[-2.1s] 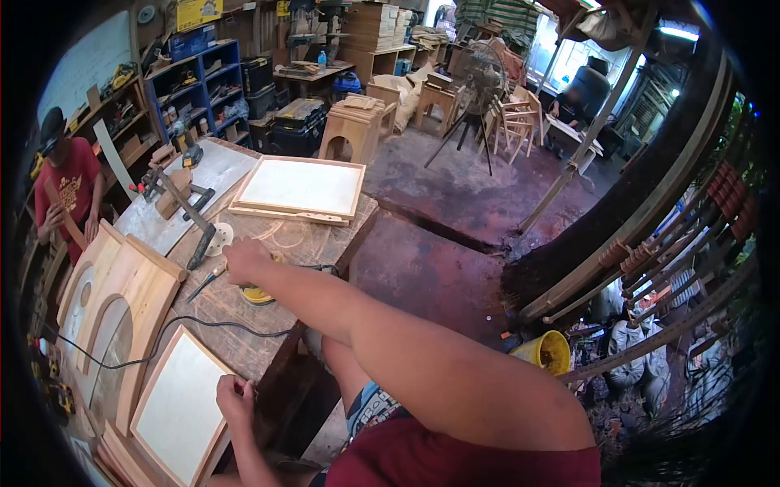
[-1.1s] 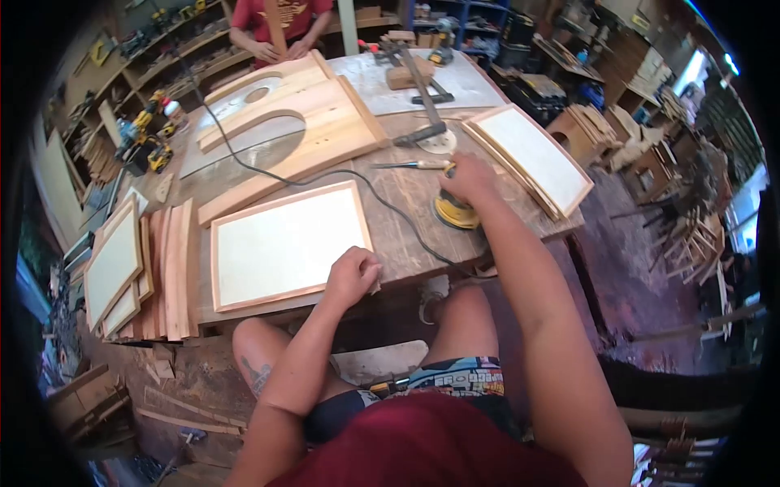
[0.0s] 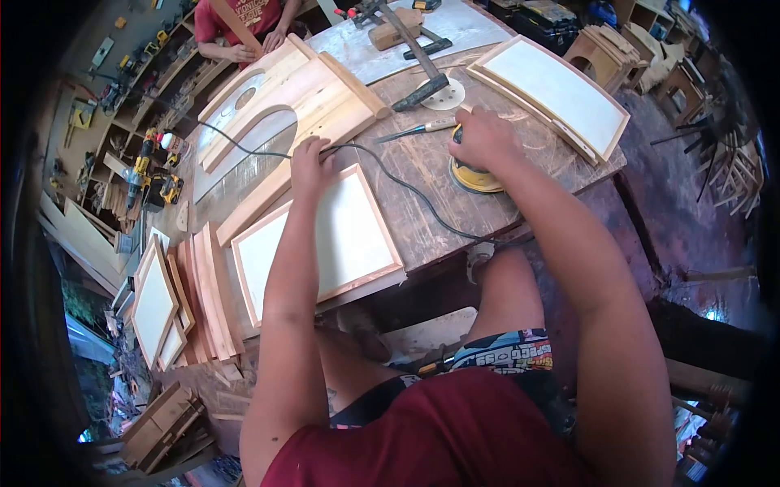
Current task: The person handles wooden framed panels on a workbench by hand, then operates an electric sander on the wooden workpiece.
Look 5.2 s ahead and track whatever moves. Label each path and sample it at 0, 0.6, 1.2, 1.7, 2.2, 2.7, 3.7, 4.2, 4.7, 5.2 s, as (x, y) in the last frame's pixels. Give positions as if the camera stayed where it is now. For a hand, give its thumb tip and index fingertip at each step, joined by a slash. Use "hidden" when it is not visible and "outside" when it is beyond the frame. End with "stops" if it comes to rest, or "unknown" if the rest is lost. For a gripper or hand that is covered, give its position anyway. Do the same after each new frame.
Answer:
left hand: (334, 151)/(331, 143) (335, 149)/(327, 146) (333, 129)/(324, 123) (379, 236)/(384, 212) (390, 272)/(388, 266) (400, 266)/(392, 265) stops

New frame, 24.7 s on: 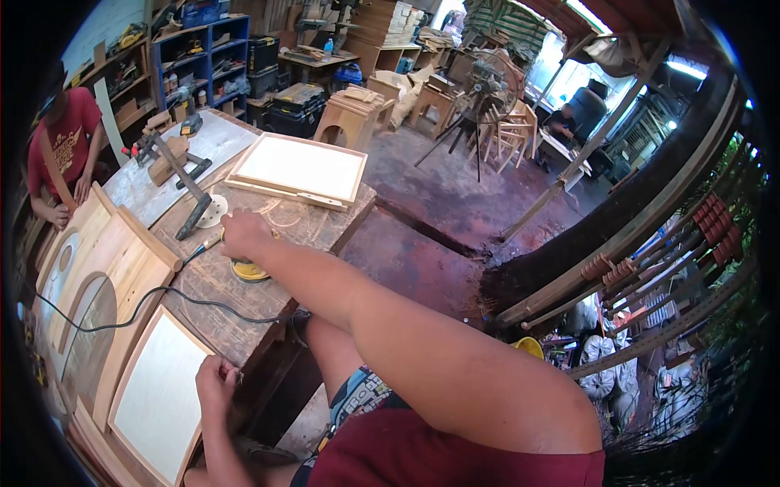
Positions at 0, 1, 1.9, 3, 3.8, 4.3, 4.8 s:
left hand: (234, 370)/(226, 369) (233, 370)/(226, 370) (234, 369)/(225, 371) (220, 360)/(197, 342) (194, 330)/(169, 311) outside outside

